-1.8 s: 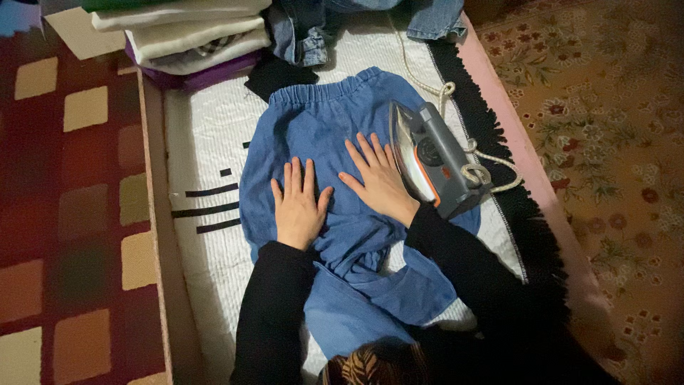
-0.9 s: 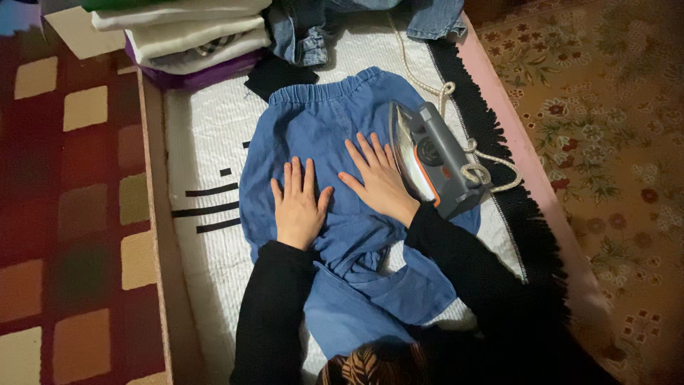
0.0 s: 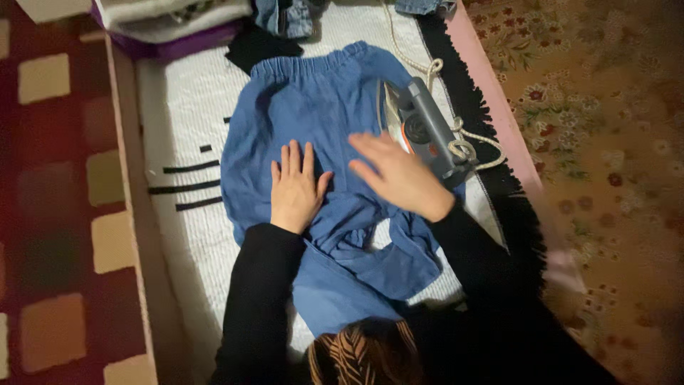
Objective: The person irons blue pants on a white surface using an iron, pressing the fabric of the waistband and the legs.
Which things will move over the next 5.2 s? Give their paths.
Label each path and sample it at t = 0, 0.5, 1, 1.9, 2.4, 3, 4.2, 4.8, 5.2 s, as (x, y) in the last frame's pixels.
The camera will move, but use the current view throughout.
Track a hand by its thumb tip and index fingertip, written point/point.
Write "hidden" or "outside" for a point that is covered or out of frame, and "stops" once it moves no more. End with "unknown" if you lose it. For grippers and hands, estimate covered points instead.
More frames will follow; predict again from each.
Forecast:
gray and orange iron: (423, 133) (414, 136) (433, 127) (392, 158) (374, 117) (430, 137) (430, 122) (369, 109) (409, 165)
blue elastic-waist pants: (333, 178) (333, 180) (337, 187) (337, 174) (337, 174) (340, 172) (347, 183) (346, 176) (346, 176)
left hand: (330, 173)/(306, 144) (372, 220)/(372, 187) (367, 221)/(359, 205) (335, 145)/(318, 116) (344, 148)/(324, 113) (374, 191)/(381, 169) (374, 232)/(380, 189) (341, 143)/(316, 108) (330, 141)/(319, 105)
right hand: (356, 169)/(354, 140) (420, 141)/(437, 93) (450, 117)/(456, 75) (402, 145)/(402, 112) (376, 97)/(376, 67) (447, 131)/(444, 89) (441, 116)/(442, 63) (375, 101)/(370, 59) (422, 169)/(416, 125)

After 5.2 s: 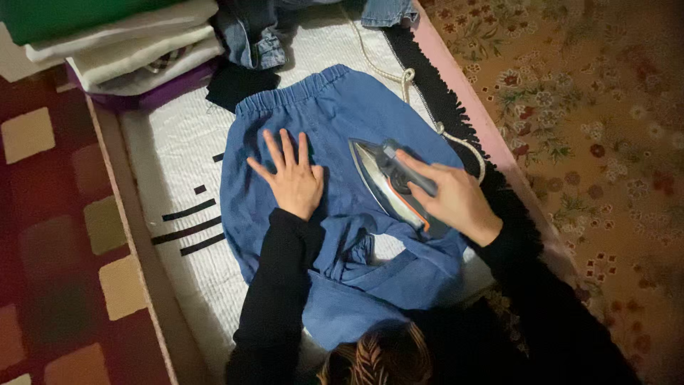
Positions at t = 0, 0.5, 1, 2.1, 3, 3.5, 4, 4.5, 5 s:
gray and orange iron: (395, 186) (361, 135) (381, 155) (380, 115) (351, 121) (373, 151) (365, 158) (357, 145) (387, 189)
left hand: (318, 166)/(302, 133) (321, 161)/(305, 130) (326, 157)/(306, 130) (328, 158)/(307, 130) (309, 150)/(289, 123) stops
right hand: (409, 187)/(396, 148) (368, 131)/(359, 96) (393, 155)/(382, 122) (382, 105)/(377, 68) (356, 114)/(345, 79) (382, 152)/(371, 116) (373, 155)/(361, 119) (366, 144)/(356, 109) (396, 193)/(386, 155)

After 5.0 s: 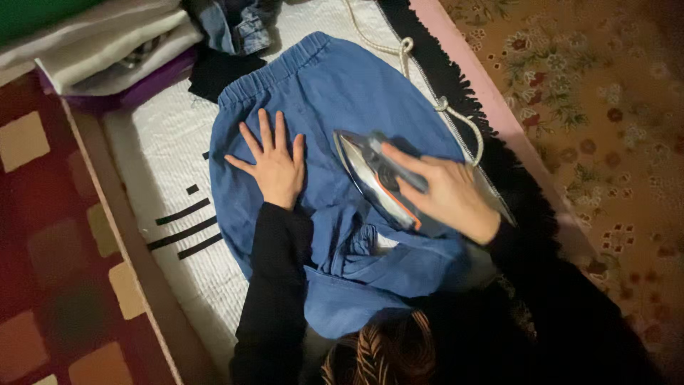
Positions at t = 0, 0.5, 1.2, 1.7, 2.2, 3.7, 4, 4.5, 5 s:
gray and orange iron: (385, 182) (343, 124) (363, 150) (382, 155) (370, 129) (411, 143) (377, 108) (408, 140) (365, 93)
left hand: (301, 138)/(278, 114) (317, 141)/(300, 111) (322, 148)/(315, 125) (327, 150)/(317, 121) (331, 156)/(327, 133) stops
right hand: (395, 186)/(381, 145) (353, 118)/(338, 77) (375, 150)/(361, 112) (394, 154)/(381, 115) (377, 126)/(366, 89) (420, 145)/(411, 99) (384, 103)/(375, 58) (419, 144)/(412, 96) (374, 80)/(363, 40)

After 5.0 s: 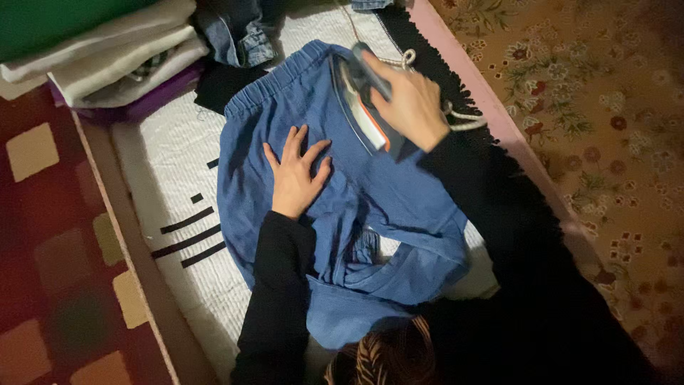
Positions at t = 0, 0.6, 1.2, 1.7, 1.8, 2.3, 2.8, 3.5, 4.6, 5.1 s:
gray and orange iron: (367, 103) (388, 163) (358, 132) (368, 146) (352, 128) (378, 168) (346, 134) (393, 189) (385, 186) (337, 128)
left hand: (329, 162)/(327, 143) (310, 147)/(291, 125) (307, 147)/(290, 125) (310, 148)/(288, 124) (310, 148)/(289, 124) (310, 148)/(289, 124) (309, 148)/(289, 125) (312, 149)/(291, 125) (320, 152)/(298, 125) (319, 152)/(296, 125)
right hand: (375, 90)/(365, 51) (400, 162)/(388, 125) (365, 130)/(346, 91) (377, 142)/(361, 105) (354, 120)/(338, 81) (387, 168)/(368, 130) (353, 131)/(339, 94) (406, 194)/(392, 152) (397, 186)/(384, 148) (345, 120)/(327, 77)

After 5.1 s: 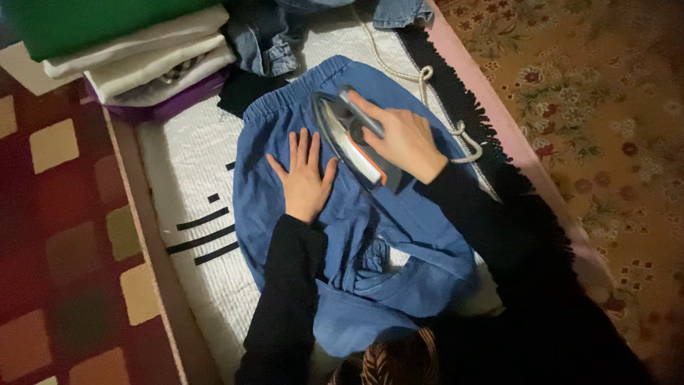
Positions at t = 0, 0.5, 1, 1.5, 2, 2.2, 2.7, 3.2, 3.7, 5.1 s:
gray and orange iron: (356, 139) (411, 198) (373, 134) (418, 183) (390, 135) (419, 163) (426, 150) (390, 119) (412, 145) (387, 150)
left hand: (335, 161)/(315, 135) (337, 162)/(315, 133) (335, 162)/(319, 134) (336, 163)/(326, 136) (336, 163)/(326, 136) (335, 163)/(326, 138) (359, 180)/(364, 165) (360, 178)/(363, 164) (351, 172)/(349, 154) (342, 166)/(335, 144)
right hand: (364, 132)/(350, 91) (424, 199)/(413, 160) (380, 129)/(367, 91) (434, 187)/(422, 144) (400, 135)/(389, 92) (430, 164)/(420, 119) (443, 150)/(435, 105) (394, 110)/(387, 67) (418, 141)/(414, 102) (393, 146)/(384, 104)

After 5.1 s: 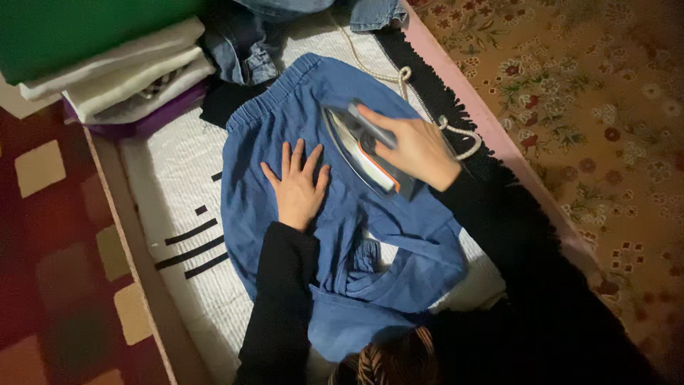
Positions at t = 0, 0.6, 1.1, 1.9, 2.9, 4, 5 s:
gray and orange iron: (367, 149) (367, 148) (390, 171) (403, 183) (396, 179) (397, 187) (395, 167)
left hand: (326, 168)/(318, 146) (330, 167)/(317, 143) (332, 168)/(315, 141) (355, 200)/(325, 174) (345, 183)/(319, 156) (346, 184)/(326, 156) (347, 184)/(329, 161)
right hand: (373, 144)/(360, 104) (374, 143)/(360, 106) (398, 174)/(381, 135) (410, 181)/(393, 145) (406, 176)/(388, 143) (407, 183)/(390, 150) (400, 163)/(387, 127)

